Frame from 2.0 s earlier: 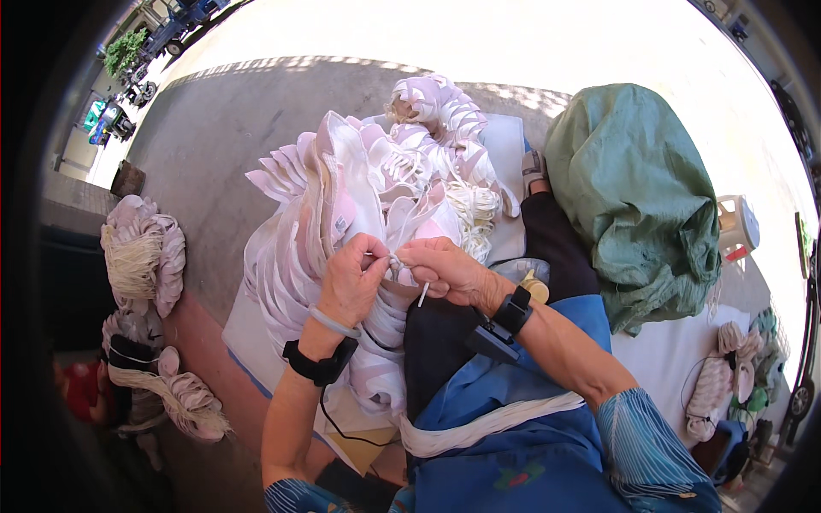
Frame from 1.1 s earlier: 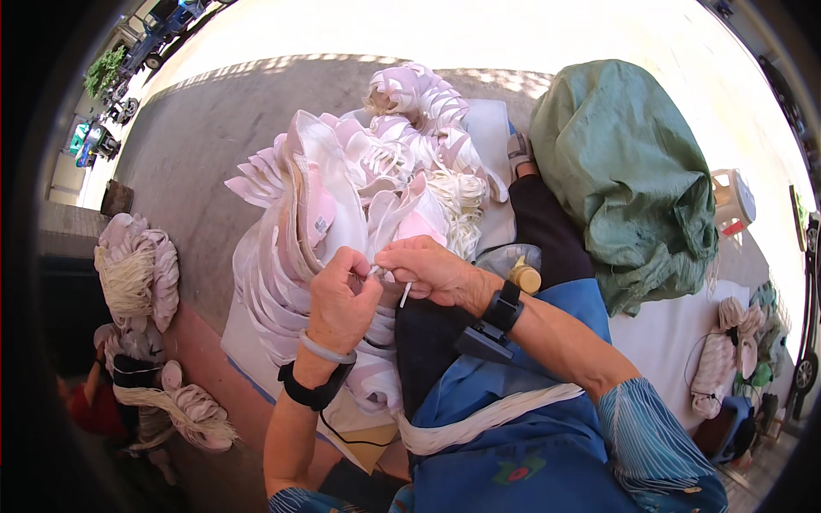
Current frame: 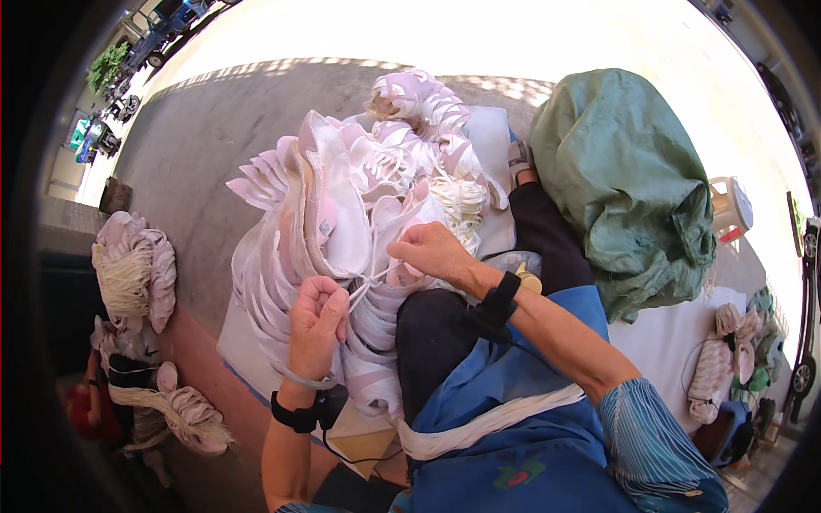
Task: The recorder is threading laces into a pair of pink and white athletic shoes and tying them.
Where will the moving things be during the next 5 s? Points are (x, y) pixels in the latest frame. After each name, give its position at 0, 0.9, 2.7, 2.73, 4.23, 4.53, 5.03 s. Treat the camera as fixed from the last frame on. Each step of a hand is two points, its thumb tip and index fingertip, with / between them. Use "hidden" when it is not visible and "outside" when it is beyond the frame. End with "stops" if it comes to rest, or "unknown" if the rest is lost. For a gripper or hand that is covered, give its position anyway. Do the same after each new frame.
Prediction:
stack of pink and white shoe uppers: (295, 231) (295, 231) (277, 297) (280, 296) (347, 333) (407, 303) (518, 386)
thin white binding cord: (367, 281) (378, 287) hidden hidden (446, 368) (492, 352) (524, 366)
left hand: (339, 291)/(337, 291) (352, 312)/(346, 310) (274, 339)/(274, 325) (269, 340)/(273, 329) (235, 460)/(204, 399) (250, 430)/(204, 361) (371, 472)/(295, 424)
right hand: (395, 251)/(401, 258) (407, 231)/(408, 230) (338, 284)/(343, 256) (339, 283)/(346, 256) (388, 336)/(387, 328) (450, 274)/(429, 283) (515, 296)/(481, 267)

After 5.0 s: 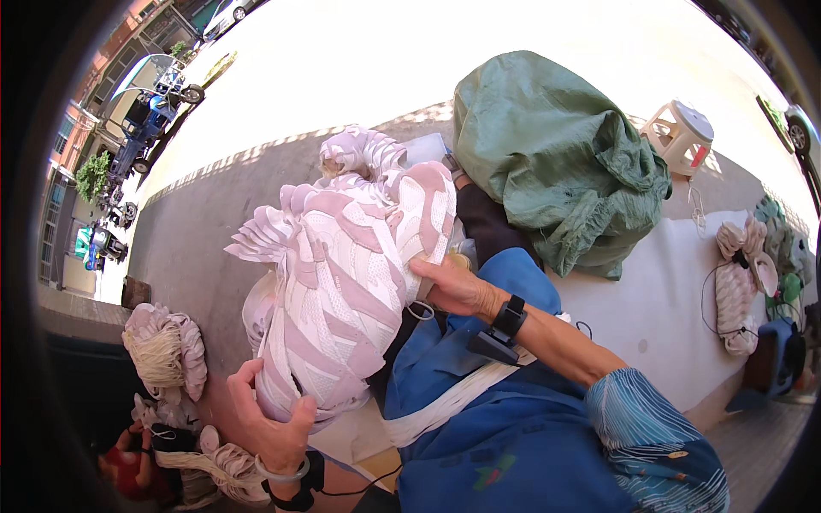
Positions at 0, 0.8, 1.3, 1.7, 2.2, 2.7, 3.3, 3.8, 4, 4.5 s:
stack of pink and white shoe uppers: (346, 289) (422, 270) (421, 278) (430, 253) (428, 257) (445, 277) (453, 267) (448, 269) stops
thin white binding cord: (421, 310) hidden hidden (344, 348) (344, 348) (392, 370) hidden hidden hidden (404, 367)
left hand: (303, 401)/(254, 363) (413, 344)/(386, 298) (395, 370)/(345, 304) (429, 367)/(392, 304) (403, 372)/(371, 328) (418, 373)/(405, 380) (443, 347)/(416, 300) (443, 354)/(413, 302) (445, 352)/(423, 299) (434, 352)/(453, 319)
right hand: (410, 262)/(390, 252) (463, 262)/(456, 269) (484, 258)/(488, 234) (410, 335)/(404, 275) (414, 353)/(391, 303) (467, 311)/(449, 285) (484, 327)/(473, 292) (466, 312)/(450, 271) (477, 320)/(459, 284) (487, 333)/(473, 295)

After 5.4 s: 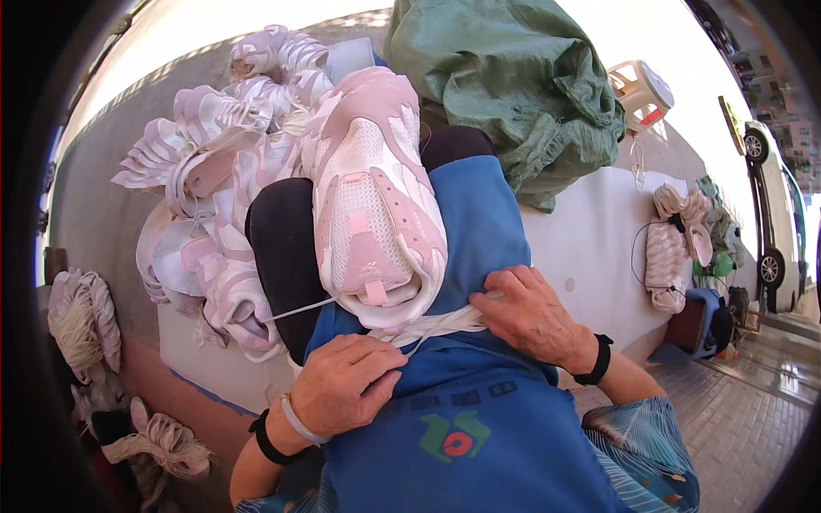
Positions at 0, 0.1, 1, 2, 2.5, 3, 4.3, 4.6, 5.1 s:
flat white shoelace: (436, 328) (437, 329) (528, 263) (256, 201) (169, 297) (263, 205) (348, 152) (330, 160) (327, 155)
left hand: (391, 373)/(395, 360) (385, 368)/(389, 354) (308, 354)/(319, 346) (139, 338)/(146, 323) (115, 389)/(110, 376) (160, 302)/(165, 286) (193, 330)/(186, 312) (261, 344)/(271, 339) (285, 346)/(295, 357)
right hand: (492, 321)/(479, 302) (491, 321)/(478, 304) (661, 162)/(655, 142) (665, 48)/(649, 37) (407, 224)/(397, 164) (481, 129)/(451, 125) (485, 236)/(493, 213) (472, 240)/(480, 226) (595, 163)/(572, 152)

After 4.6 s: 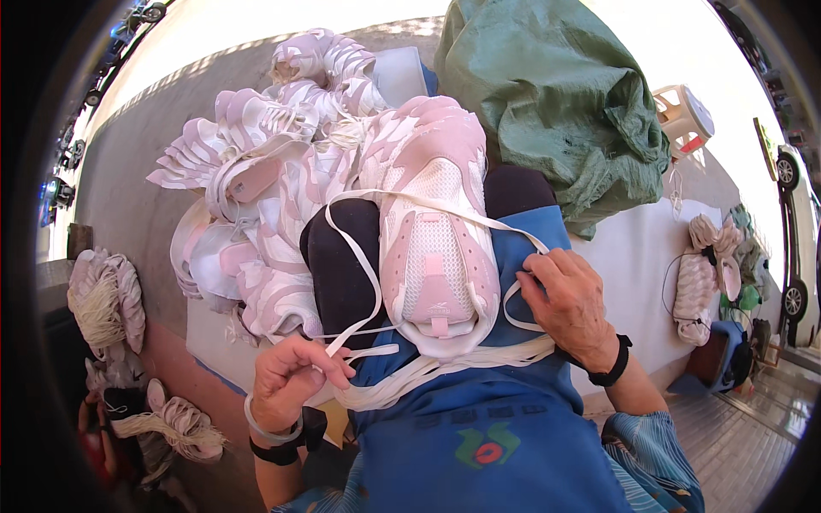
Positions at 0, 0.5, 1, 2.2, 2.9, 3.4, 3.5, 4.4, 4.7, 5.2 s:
flat white shoelace: (391, 194) (390, 189) (395, 189) (437, 186) (394, 207) (411, 295) (417, 296) (418, 304) (428, 318) (434, 325)
left hand: (313, 371)/(324, 368) (330, 364)/(337, 375) (335, 350)/(348, 373) (383, 382)/(392, 340) (130, 401)/(119, 375) (307, 255)/(322, 238) (351, 231)/(356, 220) (412, 230)/(408, 218) (422, 218)/(420, 211) (418, 219)/(423, 208)
right hand: (523, 280)/(533, 269) (650, 225)/(630, 212) (562, 305)/(541, 300) (383, 385)/(382, 350) (488, 257)/(480, 249) (506, 232)/(498, 209) (511, 224)/(510, 203) (460, 221)/(462, 211) stops

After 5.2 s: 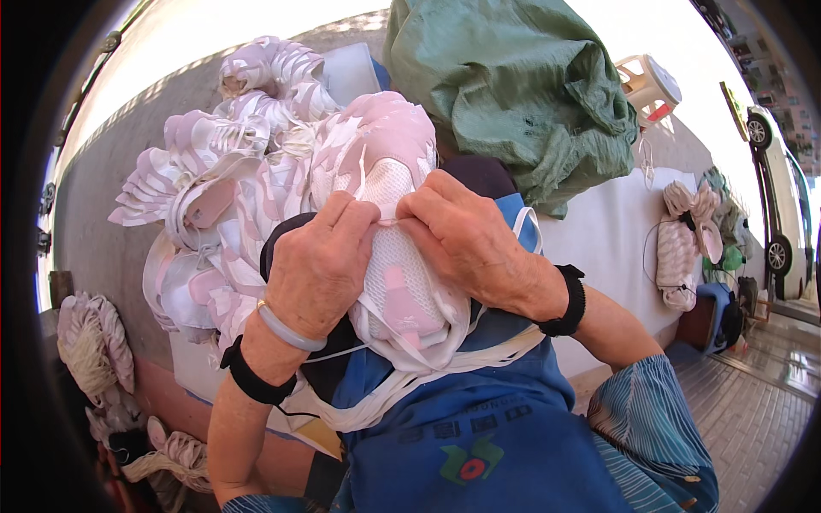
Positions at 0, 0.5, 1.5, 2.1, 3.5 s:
flat white shoelace: (400, 340) (400, 341) (402, 344) (392, 222) (328, 256)
left hand: (370, 229)/(372, 218) (367, 223)/(366, 215) (358, 240)/(355, 226) (351, 227)/(345, 224) (279, 267)/(304, 262)
right hand: (416, 231)/(416, 217) (406, 224)/(408, 215) (413, 229)/(404, 213) (438, 217)/(433, 192) (349, 275)/(338, 236)

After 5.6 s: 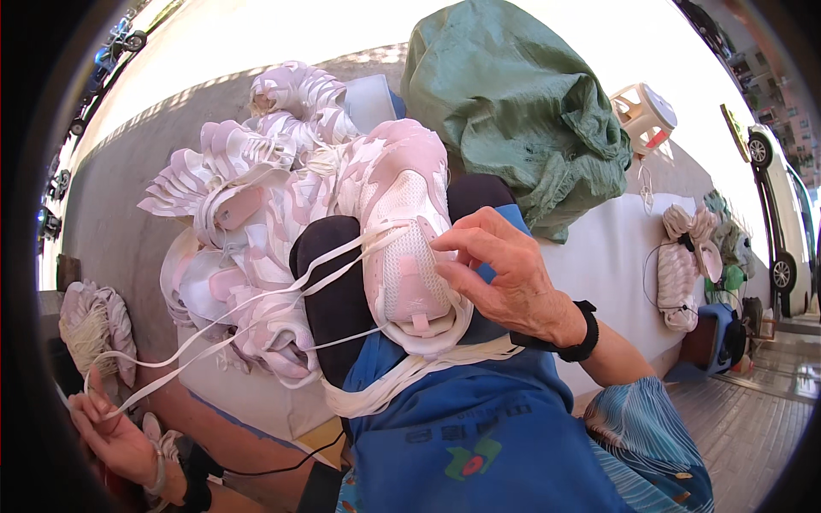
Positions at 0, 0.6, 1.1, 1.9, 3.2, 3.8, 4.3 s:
flat white shoelace: (346, 254) (325, 269) (355, 263) (401, 237) (412, 225) (401, 227) (402, 227)
left hand: (86, 403)/(96, 393) (351, 295)/(351, 282) (340, 283)/(359, 281) (112, 360)/(110, 345) (370, 242)/(364, 237) (378, 241)/(365, 243) (370, 244)/(356, 245)
right hand: (444, 275)/(440, 247) (369, 294)/(351, 256) (389, 285)/(370, 244) (808, 224)/(806, 209) (487, 222)/(490, 213) (441, 229)/(438, 215) (446, 228)/(439, 214)

